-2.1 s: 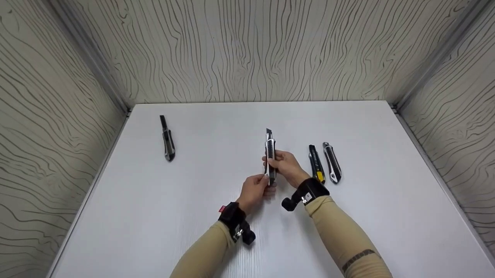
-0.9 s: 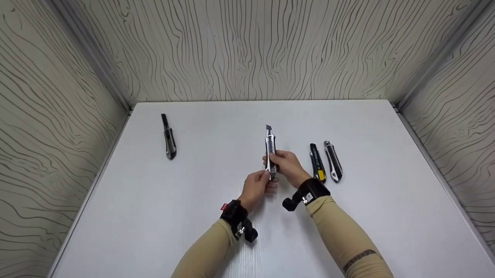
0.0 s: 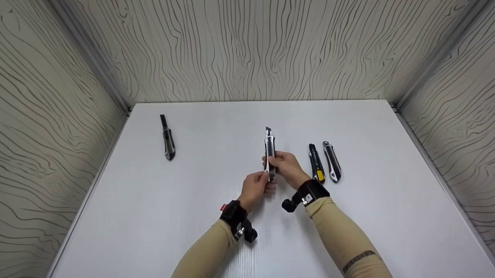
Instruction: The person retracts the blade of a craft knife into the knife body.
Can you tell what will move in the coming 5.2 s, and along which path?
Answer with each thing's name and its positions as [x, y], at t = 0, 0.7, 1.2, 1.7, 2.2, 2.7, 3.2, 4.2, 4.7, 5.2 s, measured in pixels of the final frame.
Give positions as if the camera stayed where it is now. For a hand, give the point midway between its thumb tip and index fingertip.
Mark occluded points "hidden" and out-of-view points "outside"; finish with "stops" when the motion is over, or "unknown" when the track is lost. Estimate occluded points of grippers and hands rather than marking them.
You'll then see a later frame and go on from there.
silver and black craft knife: [270, 156] [269, 156] [270, 158] [270, 158] [270, 157] [269, 157] [272, 156] [298, 159] [301, 162] [298, 166]
left hand: [277, 181] [276, 181] [276, 183] [277, 183] [276, 184] [276, 182] [278, 181] [305, 186] [306, 189] [293, 186]
right hand: [274, 163] [273, 164] [273, 166] [273, 166] [274, 166] [273, 166] [276, 165] [304, 168] [308, 172] [305, 176]

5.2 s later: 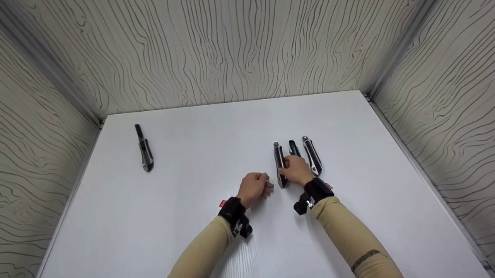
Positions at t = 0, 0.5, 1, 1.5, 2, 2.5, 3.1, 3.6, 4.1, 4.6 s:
silver and black craft knife: [145, 153] [145, 153] [145, 153] [145, 153] [145, 153] [145, 153] [143, 149] [145, 148] [149, 147] [171, 146]
left hand: [275, 185] [272, 185] [265, 183] [243, 174] [194, 170] [155, 178] [157, 171] [159, 169] [162, 169] [182, 169]
right hand: [287, 173] [288, 175] [291, 173] [276, 162] [243, 167] [219, 174] [221, 172] [225, 172] [231, 171] [240, 170]

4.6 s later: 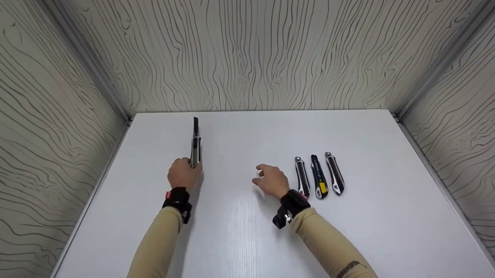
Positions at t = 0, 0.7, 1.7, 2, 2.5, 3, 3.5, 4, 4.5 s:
silver and black craft knife: [196, 150] [248, 160] [273, 173] [272, 172] [272, 175] stops
left hand: [203, 173] [251, 182] [275, 194] [274, 194] [273, 194] [274, 198] stops
right hand: [260, 181] [278, 175] [281, 170] [279, 168] [277, 168] [273, 166] stops

